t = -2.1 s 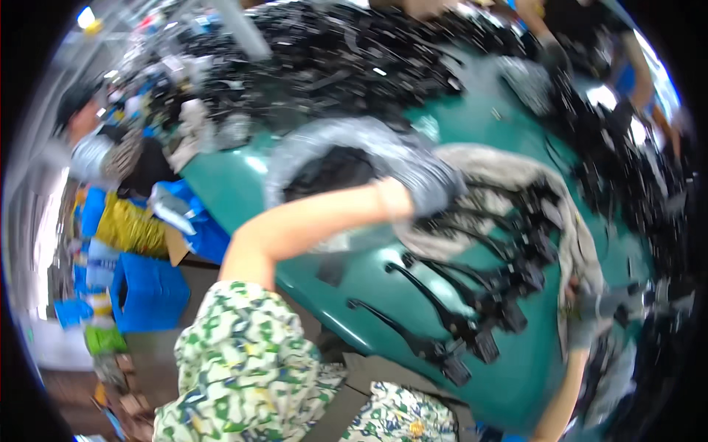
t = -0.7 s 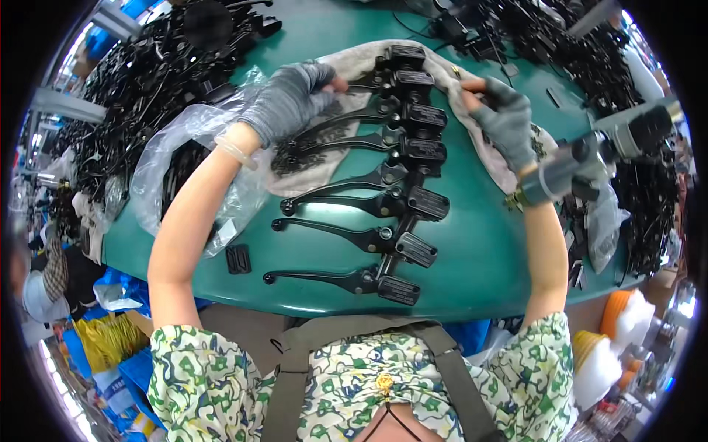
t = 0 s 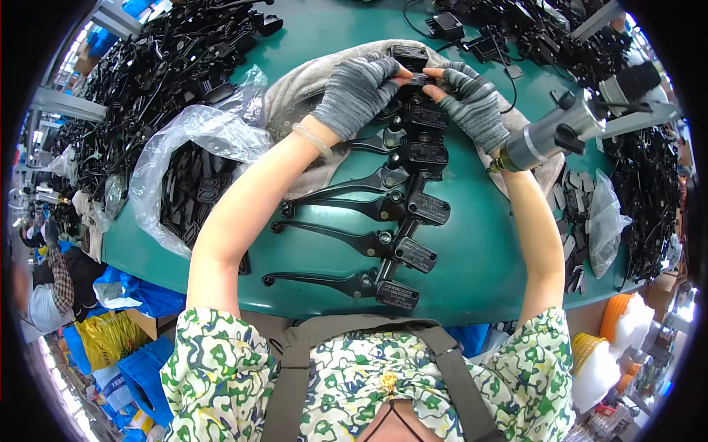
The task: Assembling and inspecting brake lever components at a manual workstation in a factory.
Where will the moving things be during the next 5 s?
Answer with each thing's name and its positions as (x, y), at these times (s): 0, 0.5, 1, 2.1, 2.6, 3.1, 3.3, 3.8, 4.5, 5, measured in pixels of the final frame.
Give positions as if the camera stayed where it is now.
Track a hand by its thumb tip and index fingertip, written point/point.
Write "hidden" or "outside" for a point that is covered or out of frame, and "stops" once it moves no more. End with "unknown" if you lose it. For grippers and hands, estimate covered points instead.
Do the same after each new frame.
left hand: (402, 83)/(406, 73) (322, 109)/(326, 102) (317, 119)/(323, 116) (352, 100)/(350, 101) (433, 114)/(426, 115) (430, 108)/(426, 109) (385, 91)/(381, 88) (333, 110)/(337, 104) (331, 106)/(324, 102) (361, 103)/(353, 98)
right hand: (430, 91)/(426, 71) (487, 128)/(489, 114) (500, 148)/(504, 139) (450, 105)/(438, 72) (446, 110)/(447, 111) (480, 113)/(481, 116) (506, 134)/(506, 134) (498, 147)/(503, 146) (450, 144)/(446, 145) (447, 142)/(443, 144)

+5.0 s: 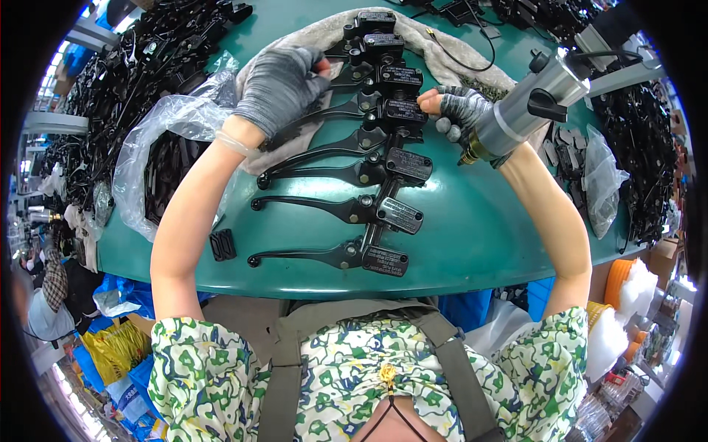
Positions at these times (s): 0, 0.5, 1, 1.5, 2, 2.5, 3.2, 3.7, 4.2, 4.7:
left hand: (329, 72)/(321, 69) (389, 114)/(387, 106) (384, 122)/(386, 112) (294, 86)/(299, 71) (284, 85)/(284, 82) (378, 152)/(378, 149) (400, 154)/(395, 144) (282, 67)/(283, 63) (286, 67)/(285, 62) (268, 97)/(271, 85)
right hand: (423, 101)/(419, 105) (421, 102)/(419, 101) (418, 99)/(415, 98) (487, 95)/(483, 91) (518, 107)/(518, 103) (441, 173)/(435, 161) (428, 175)/(430, 151) (526, 112)/(534, 105) (512, 110)/(523, 104) (547, 155)/(551, 144)

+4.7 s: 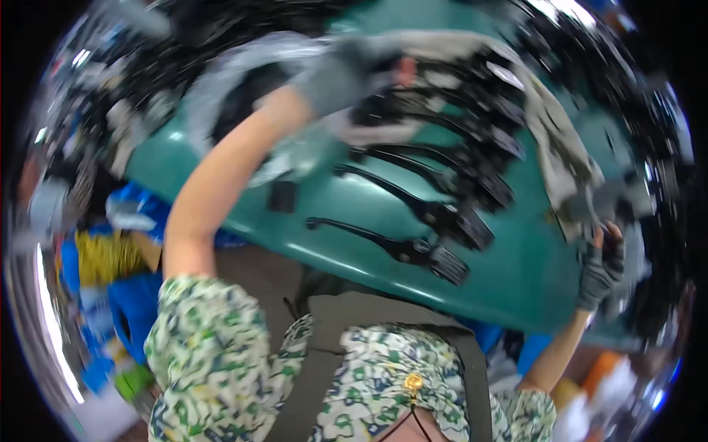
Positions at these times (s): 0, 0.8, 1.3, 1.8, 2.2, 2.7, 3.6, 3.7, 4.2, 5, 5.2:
left hand: (405, 80)/(411, 72) (479, 217)/(472, 217) (483, 227)/(483, 219) (486, 222)/(484, 219) (446, 115)/(447, 106) (406, 59)/(407, 56) (411, 57)/(415, 52) (420, 54)/(431, 47) (438, 120)/(431, 119) (445, 254)/(444, 248) (440, 260)/(450, 250)
right hand: (597, 234)/(603, 226) (501, 230)/(491, 228) (503, 237)/(501, 233) (494, 246)/(503, 232) (528, 243)/(538, 230) (583, 190)/(586, 184) (590, 191)/(600, 182) (595, 208)/(602, 198) (510, 274)/(506, 264) (461, 282)/(466, 269) (458, 284)/(468, 269)

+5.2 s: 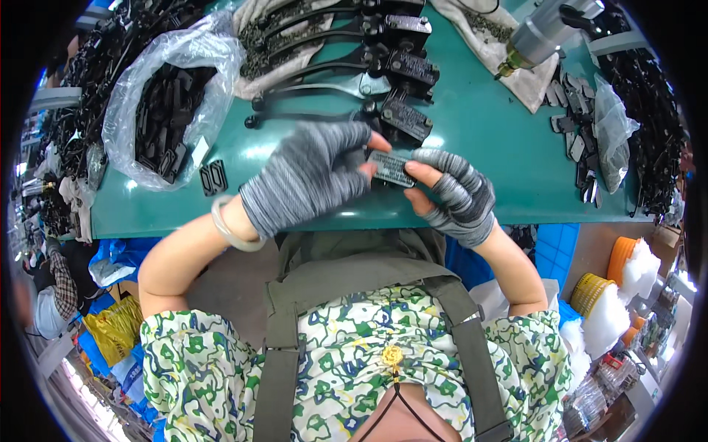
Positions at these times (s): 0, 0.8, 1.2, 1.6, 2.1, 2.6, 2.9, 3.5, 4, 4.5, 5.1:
silver pneumatic screwdriver: (548, 30) outside outside outside outside outside outside outside outside outside outside
left hand: (371, 168)/(379, 154) outside outside outside outside outside outside outside outside stops
right hand: (410, 189)/(409, 165) outside unknown

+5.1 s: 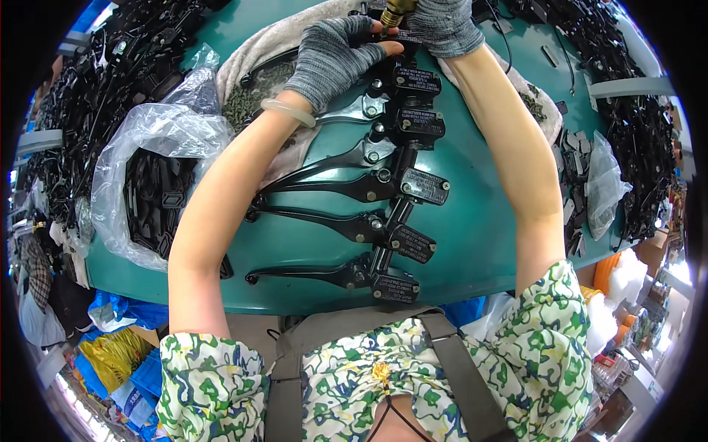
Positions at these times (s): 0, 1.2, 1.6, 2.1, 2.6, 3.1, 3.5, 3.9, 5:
silver pneumatic screwdriver: (399, 4) (491, 30) (488, 39) (476, 38) (456, 44) (435, 49) (454, 55) (510, 78) (519, 72)
left hand: (399, 51)/(389, 35) (407, 76)/(409, 55) (406, 94)/(411, 74) (409, 96)/(412, 72) (405, 95)/(407, 71) (411, 96)/(403, 69) (411, 91)/(408, 64) (412, 128)/(414, 101) (417, 140)/(407, 117)
right hand: outside outside (481, 3)/outside (468, 1)/outside outside outside outside (486, 51)/(481, 13) (489, 51)/(480, 13)

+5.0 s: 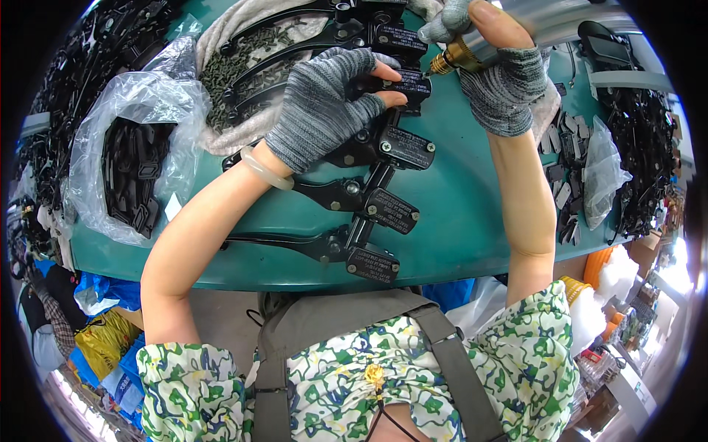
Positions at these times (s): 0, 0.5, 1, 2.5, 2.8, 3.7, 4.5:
silver pneumatic screwdriver: (514, 31) (526, 37) (452, 33) (572, 137) (556, 114) (502, 119) (484, 135)
left hand: (402, 103)/(392, 79) (406, 102)/(395, 78) (403, 103)/(385, 71) (391, 134)/(400, 106) (395, 154)/(404, 134) (389, 158)/(392, 118) (391, 159)/(386, 114)
right hand: (480, 3)/outside outside outside (526, 125)/(513, 26) (479, 109)/(482, 65) (431, 103)/(443, 20) (427, 145)/(433, 24)

